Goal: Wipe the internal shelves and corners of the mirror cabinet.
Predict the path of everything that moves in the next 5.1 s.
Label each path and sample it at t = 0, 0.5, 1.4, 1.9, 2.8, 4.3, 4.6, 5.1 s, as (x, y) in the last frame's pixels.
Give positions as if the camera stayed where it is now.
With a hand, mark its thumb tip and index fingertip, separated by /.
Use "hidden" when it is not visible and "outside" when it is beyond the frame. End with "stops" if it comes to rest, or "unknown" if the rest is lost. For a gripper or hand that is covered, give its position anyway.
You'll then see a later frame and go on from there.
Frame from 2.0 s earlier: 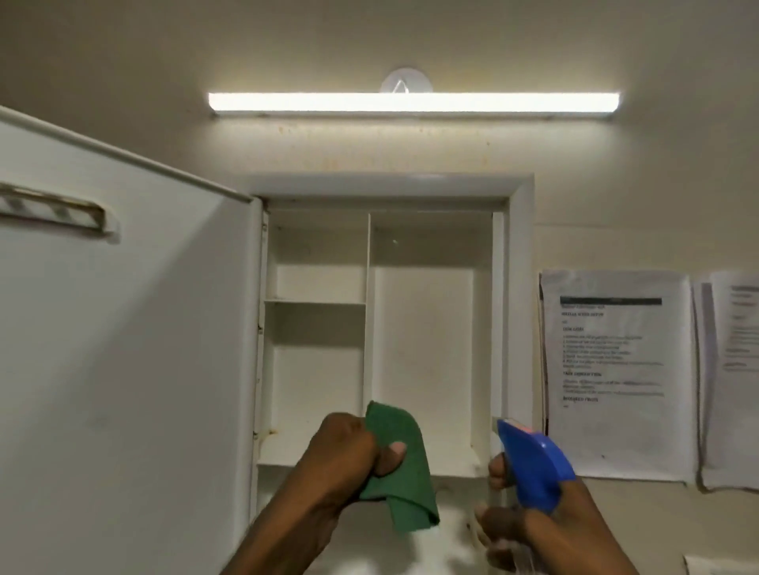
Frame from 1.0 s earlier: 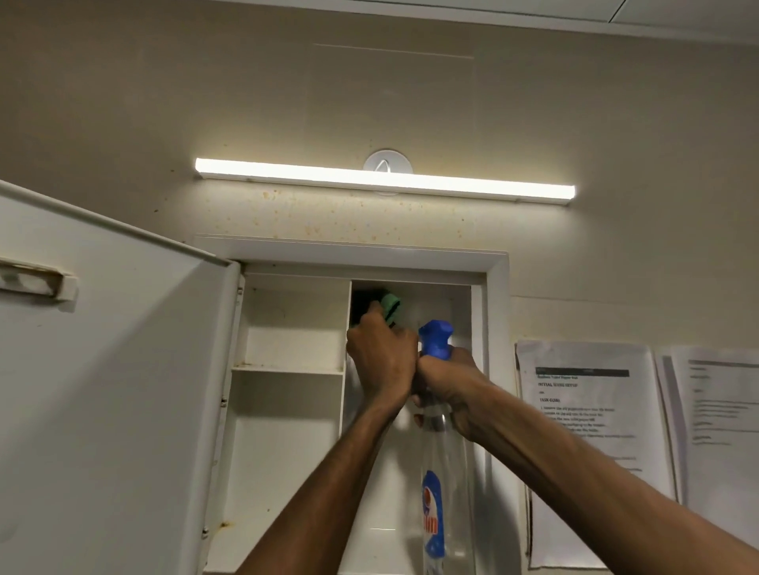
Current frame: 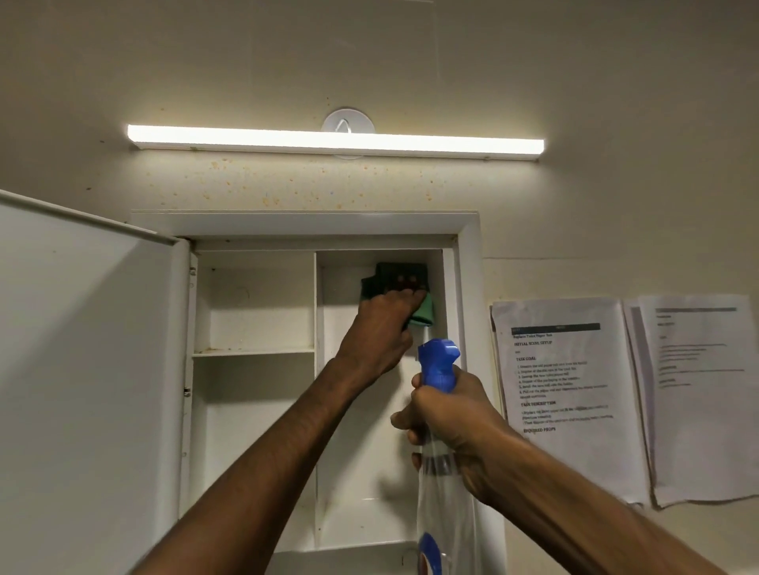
green cleaning cloth: (401, 288) (418, 306) (417, 403) (422, 469) (342, 284) (370, 369) (369, 403) (371, 479)
clear spray bottle with blue nozzle: (442, 480) (447, 520) outside outside (423, 511) (422, 573) outside outside
left hand: (404, 325)/(421, 287) (406, 324)/(425, 300) (410, 419)/(429, 396) (417, 491)/(419, 487) (353, 309)/(339, 279) (366, 386)/(381, 359) (373, 424)/(381, 395) (368, 498)/(378, 508)
right hand: (400, 420)/(408, 388) (397, 439)/(409, 406) (417, 553)/(431, 524) outside/(431, 533) (392, 426)/(387, 412) (382, 497)/(378, 482) (393, 518)/(391, 500) (415, 563)/(410, 539)

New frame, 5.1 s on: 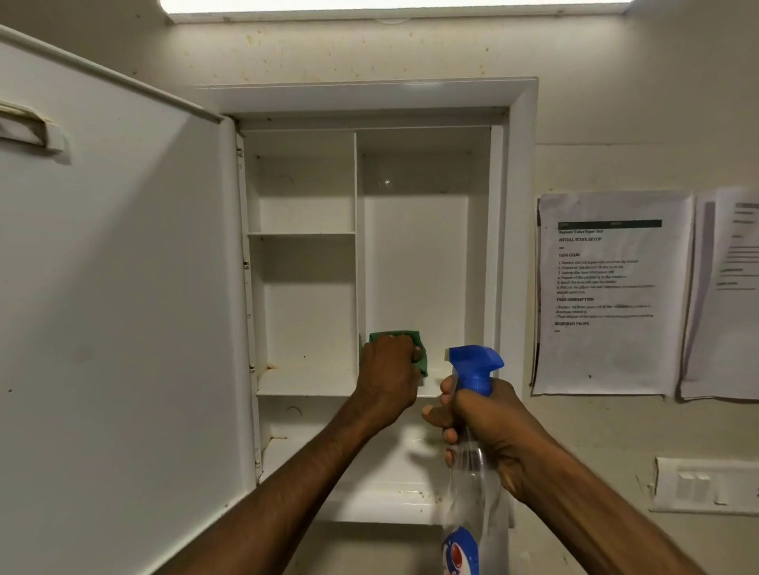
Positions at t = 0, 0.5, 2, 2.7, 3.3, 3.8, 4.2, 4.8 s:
green cleaning cloth: (406, 349) (422, 359) (463, 384) (410, 397) (323, 468) outside outside hidden
clear spray bottle with blue nozzle: (472, 480) (499, 502) (533, 564) (526, 462) (441, 560) outside outside hidden
left hand: (402, 363)/(410, 370) (421, 355)/(408, 350) (454, 373)/(450, 371) (391, 376)/(407, 362) (311, 438)/(324, 422) (21, 530)/(42, 493) outside unknown
right hand: (439, 407)/(437, 391) (447, 424)/(446, 413) (475, 486)/(485, 464) (463, 497)/(477, 467) (368, 533)/(392, 485) outside outside unknown

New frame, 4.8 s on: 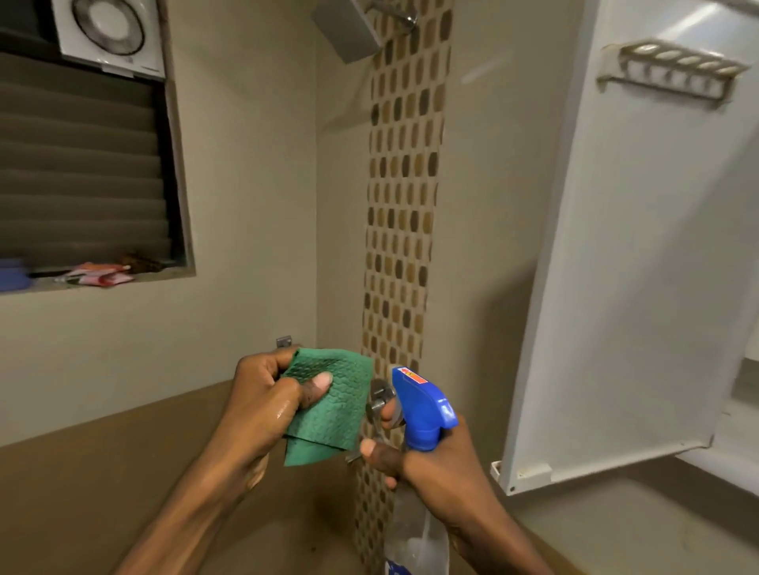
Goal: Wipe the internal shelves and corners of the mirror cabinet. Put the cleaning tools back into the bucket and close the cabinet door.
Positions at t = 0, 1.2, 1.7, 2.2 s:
green cleaning cloth: (328, 404) (312, 497) (318, 569) outside
clear spray bottle with blue nozzle: (415, 504) (397, 553) (362, 573) outside
left hand: (327, 379)/(340, 362) (315, 487)/(315, 471) (323, 551)/(315, 541) outside
right hand: (358, 451)/(382, 425) (372, 479)/(394, 473) (357, 510)/(374, 515) (349, 548)/(362, 550)

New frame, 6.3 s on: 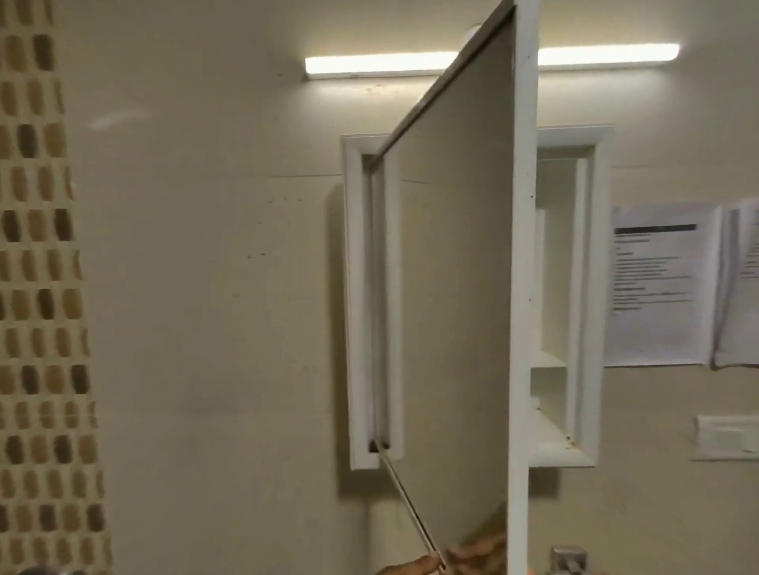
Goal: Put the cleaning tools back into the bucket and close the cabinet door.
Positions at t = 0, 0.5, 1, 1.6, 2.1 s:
mirrored cabinet door: hidden hidden (477, 304) (458, 307) (457, 307)

